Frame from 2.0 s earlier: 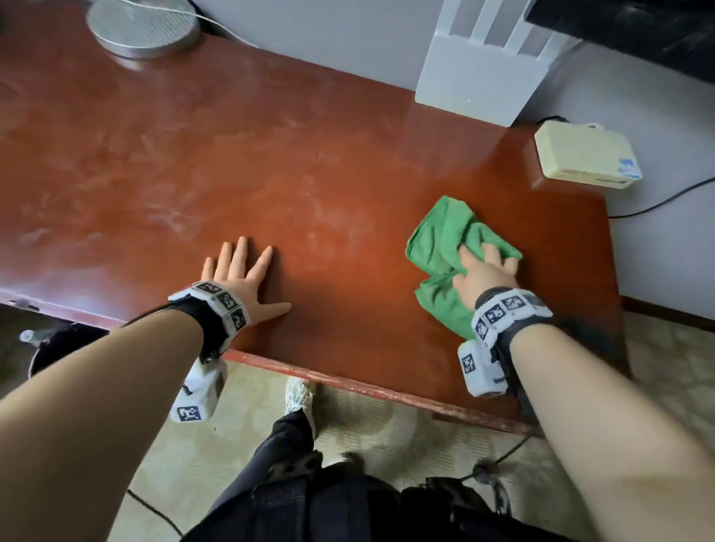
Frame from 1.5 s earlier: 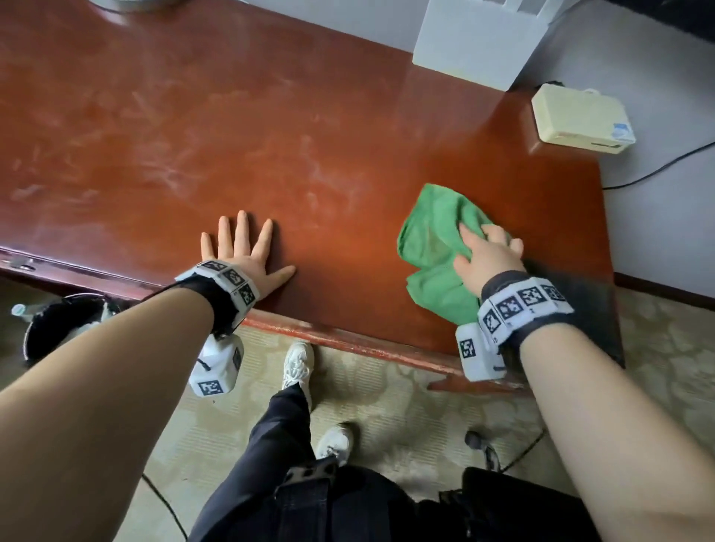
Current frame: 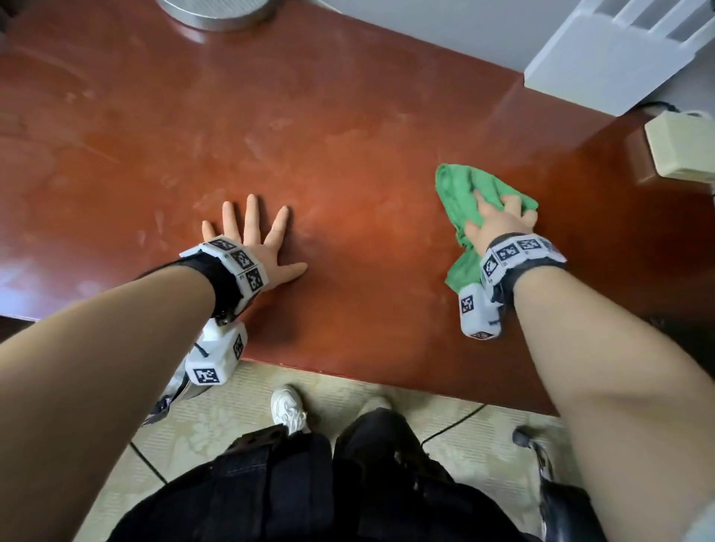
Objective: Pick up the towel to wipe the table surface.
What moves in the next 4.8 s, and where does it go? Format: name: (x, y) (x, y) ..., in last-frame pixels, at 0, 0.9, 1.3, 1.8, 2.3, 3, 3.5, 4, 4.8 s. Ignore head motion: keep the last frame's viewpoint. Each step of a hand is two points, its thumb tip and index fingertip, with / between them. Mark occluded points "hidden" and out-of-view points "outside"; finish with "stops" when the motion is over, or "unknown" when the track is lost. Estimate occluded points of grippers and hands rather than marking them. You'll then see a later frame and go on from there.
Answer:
green towel: (474, 212) (373, 234) (554, 167) (495, 113) (472, 89) (400, 115) (400, 123) (386, 36) (329, 41)
left hand: (309, 264)/(285, 208) (306, 243)/(280, 194) (358, 206)/(323, 155) (372, 177)/(332, 116) (370, 176)/(330, 115) (370, 175)/(330, 114) (369, 175)/(329, 115) (299, 170)/(249, 113) (297, 180)/(248, 112)
right hand: (467, 224)/(470, 193) (390, 241)/(356, 218) (547, 182)/(553, 166) (496, 114)/(500, 91) (473, 91)/(473, 68) (410, 117)/(390, 95) (411, 134)/(387, 113) (395, 55)/(388, 37) (343, 60)/(323, 36)

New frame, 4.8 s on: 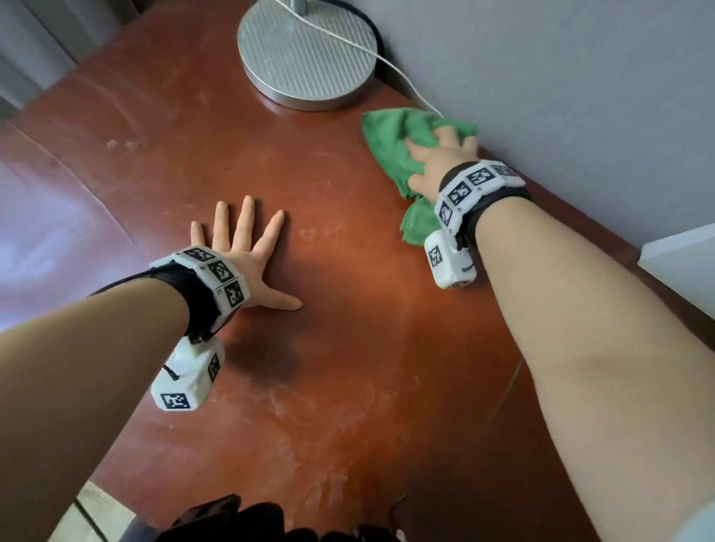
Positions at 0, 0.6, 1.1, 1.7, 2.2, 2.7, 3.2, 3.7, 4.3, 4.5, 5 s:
green towel: (407, 154) (341, 145) (378, 203) (331, 238) (295, 396) (205, 526) (334, 514) (505, 498) (485, 361) (327, 358) (331, 318)
left hand: (303, 308)/(282, 211) (304, 307)/(279, 210) (301, 308)/(275, 207) (210, 400)/(179, 290) (192, 419)/(185, 296) (189, 430)/(192, 308) (235, 443)/(250, 359) (259, 415)/(275, 344) (195, 389)/(189, 317) (194, 384)/(192, 312) (179, 371)/(191, 302)
right hand: (414, 180)/(403, 144) (355, 172)/(339, 138) (390, 225)/(370, 188) (344, 264)/(323, 223) (329, 422)/(288, 371) outside/(192, 514) outside/(337, 480) (465, 510)/(512, 472) (467, 385)/(497, 343) (331, 393)/(326, 331) (321, 343)/(339, 292)

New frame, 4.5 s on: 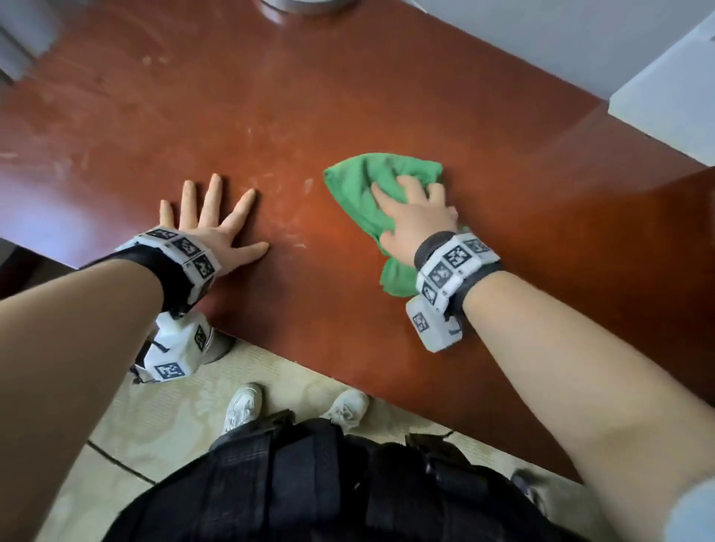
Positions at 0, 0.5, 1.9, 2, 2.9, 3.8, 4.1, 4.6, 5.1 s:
green towel: (378, 203) (373, 175) (301, 187) (196, 192) (16, 179) outside (51, 216) (240, 121) (314, 82)
left hand: (270, 246)/(254, 190) (255, 238)/(252, 181) (60, 267)/(77, 168) (53, 264)/(71, 168) outside outside outside (44, 188)/(23, 121) (100, 180)/(77, 102)
right hand: (387, 230)/(372, 183) (370, 195)/(375, 155) (277, 211)/(309, 175) (190, 224)/(199, 170) (46, 203)/(10, 143) (9, 195)/outside (71, 230)/(36, 191) (221, 146)/(250, 102) (306, 94)/(329, 50)

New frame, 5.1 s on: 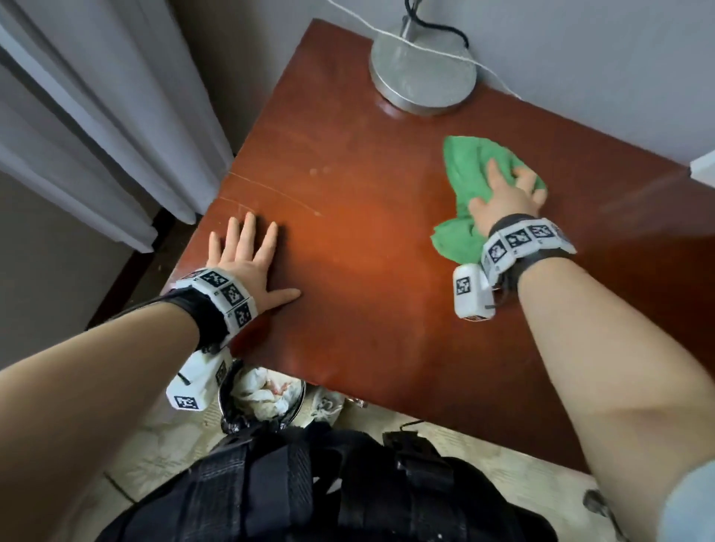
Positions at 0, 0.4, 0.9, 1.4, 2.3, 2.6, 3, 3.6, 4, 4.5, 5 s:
green towel: (478, 188) (592, 259) (389, 155) (325, 124) (267, 306) (304, 204) (273, 236) (369, 308) (237, 347) (485, 284) (488, 224)
left hand: (301, 289)/(273, 220) (352, 279)/(334, 211) (291, 270)/(240, 203) (265, 298)/(190, 226) (185, 314)/(178, 247) (165, 328)/(169, 264) (143, 359)/(154, 294) (169, 384)/(182, 303) (126, 356)/(135, 290) (250, 297)/(240, 237) (276, 280)/(243, 201)
right hand: (476, 200)/(490, 161) (579, 268)/(595, 251) (380, 175)/(386, 138) (321, 142)/(316, 111) (296, 308)/(250, 308) (313, 224)/(294, 193) (287, 253)/(257, 225) (366, 329)/(363, 283) (262, 370)/(229, 332) (465, 296)/(487, 259) (477, 237)/(483, 201)

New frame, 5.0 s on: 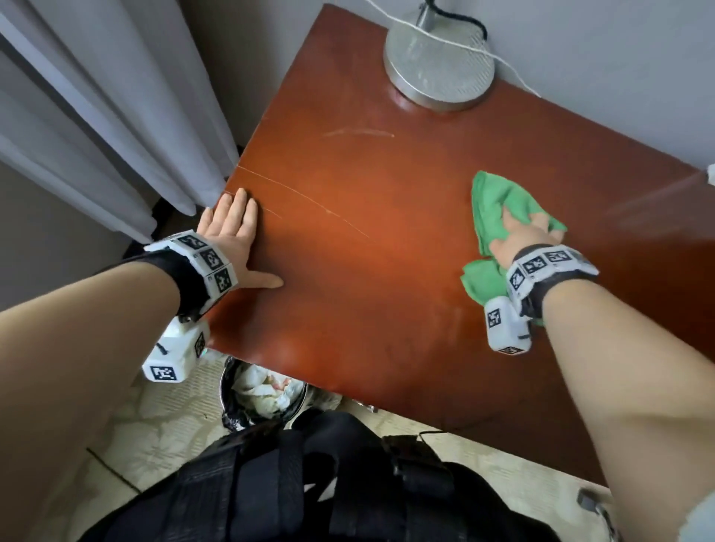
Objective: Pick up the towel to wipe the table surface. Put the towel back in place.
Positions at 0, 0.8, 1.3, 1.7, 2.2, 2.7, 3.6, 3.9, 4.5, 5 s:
green towel: (503, 227) (357, 131) (371, 137) (379, 132) (335, 60) (313, 107) (231, 332) (285, 256) (338, 460) outside
left hand: (284, 282)/(250, 198) (308, 244)/(271, 170) (306, 244)/(270, 170) (313, 225)/(280, 148) (314, 213)/(286, 139) (312, 212)/(284, 136) (145, 349)/(124, 270) (163, 327)/(170, 263) (299, 416)/(302, 406) outside
right hand: (492, 240)/(498, 202) (359, 153)/(351, 116) (375, 155)/(365, 123) (386, 145)/(375, 112) (334, 67)/(346, 48) (324, 119)/(298, 91) (263, 337)/(210, 319) (291, 285)/(276, 240) (331, 471)/(453, 362) outside

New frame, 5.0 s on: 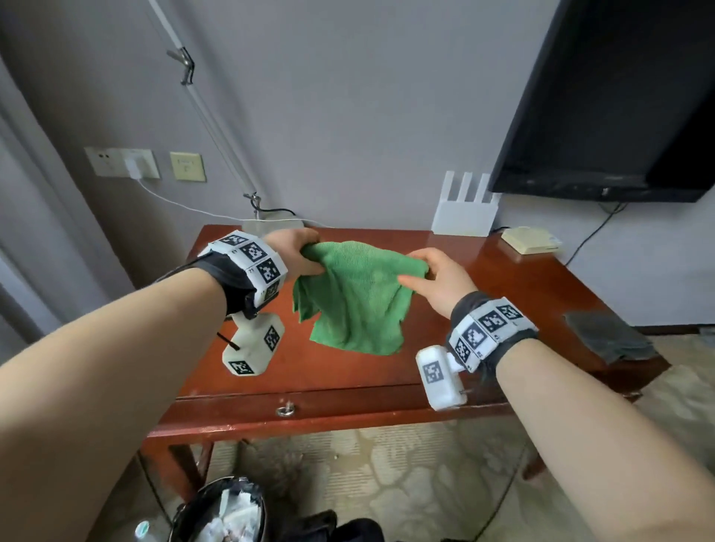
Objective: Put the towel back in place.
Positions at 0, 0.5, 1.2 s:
green towel: (357, 294) (482, 260) (575, 235)
left hand: (323, 266)/(323, 251) (455, 224)/(451, 209) (559, 217)/(554, 209)
right hand: (396, 276)/(402, 259) (524, 227)/(529, 212) (600, 216)/(603, 207)

